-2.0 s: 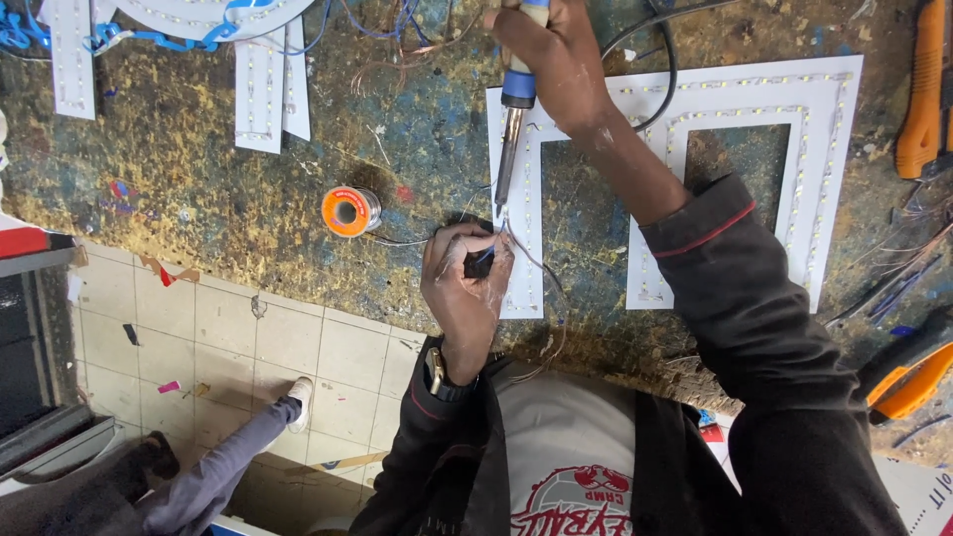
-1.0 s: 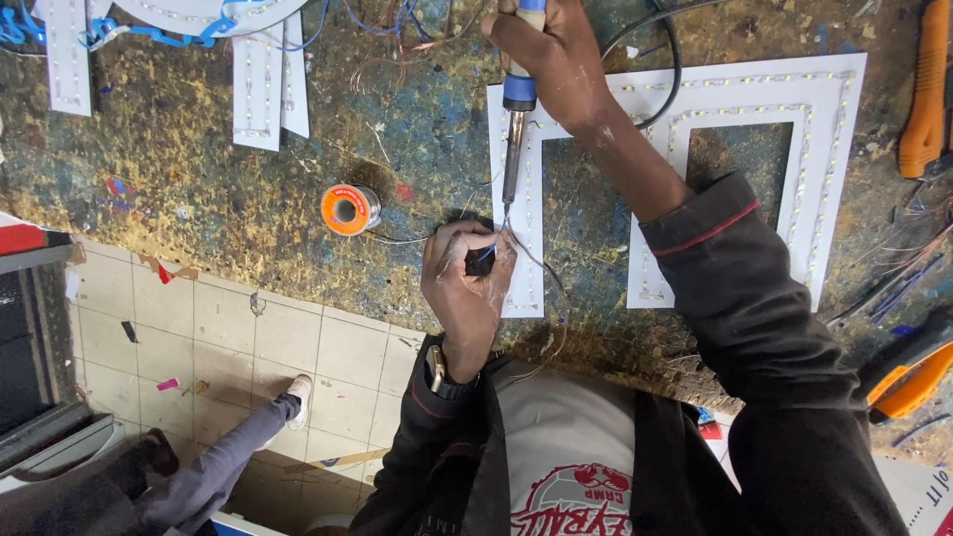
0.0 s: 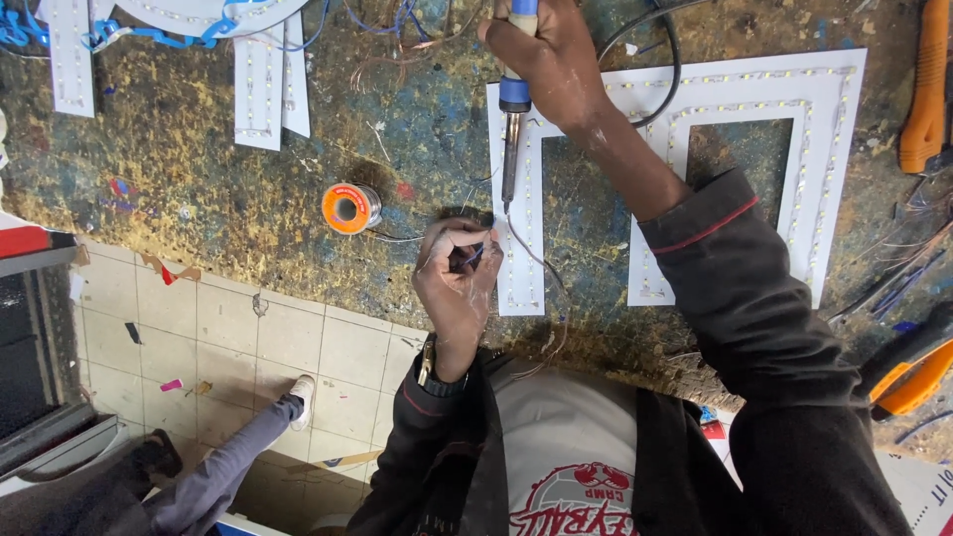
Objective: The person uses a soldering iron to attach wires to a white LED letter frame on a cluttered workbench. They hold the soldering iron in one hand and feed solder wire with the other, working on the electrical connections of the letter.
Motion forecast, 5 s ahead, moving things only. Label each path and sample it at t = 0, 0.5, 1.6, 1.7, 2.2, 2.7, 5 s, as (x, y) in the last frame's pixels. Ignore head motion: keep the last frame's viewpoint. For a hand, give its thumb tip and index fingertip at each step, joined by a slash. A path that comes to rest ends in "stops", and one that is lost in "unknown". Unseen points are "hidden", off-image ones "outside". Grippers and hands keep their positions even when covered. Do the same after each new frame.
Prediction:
left hand: (490, 241)/(488, 240) (507, 238)/(493, 236) (502, 240)/(493, 233) (492, 239)/(492, 237) (498, 232)/(483, 230) (502, 234)/(489, 230) (514, 229)/(499, 236)
right hand: (484, 31)/(503, 32) (484, 31)/(503, 34) (499, 12)/(492, 18) (498, 13)/(491, 17) (485, 29)/outside (488, 22)/(493, 5) unknown

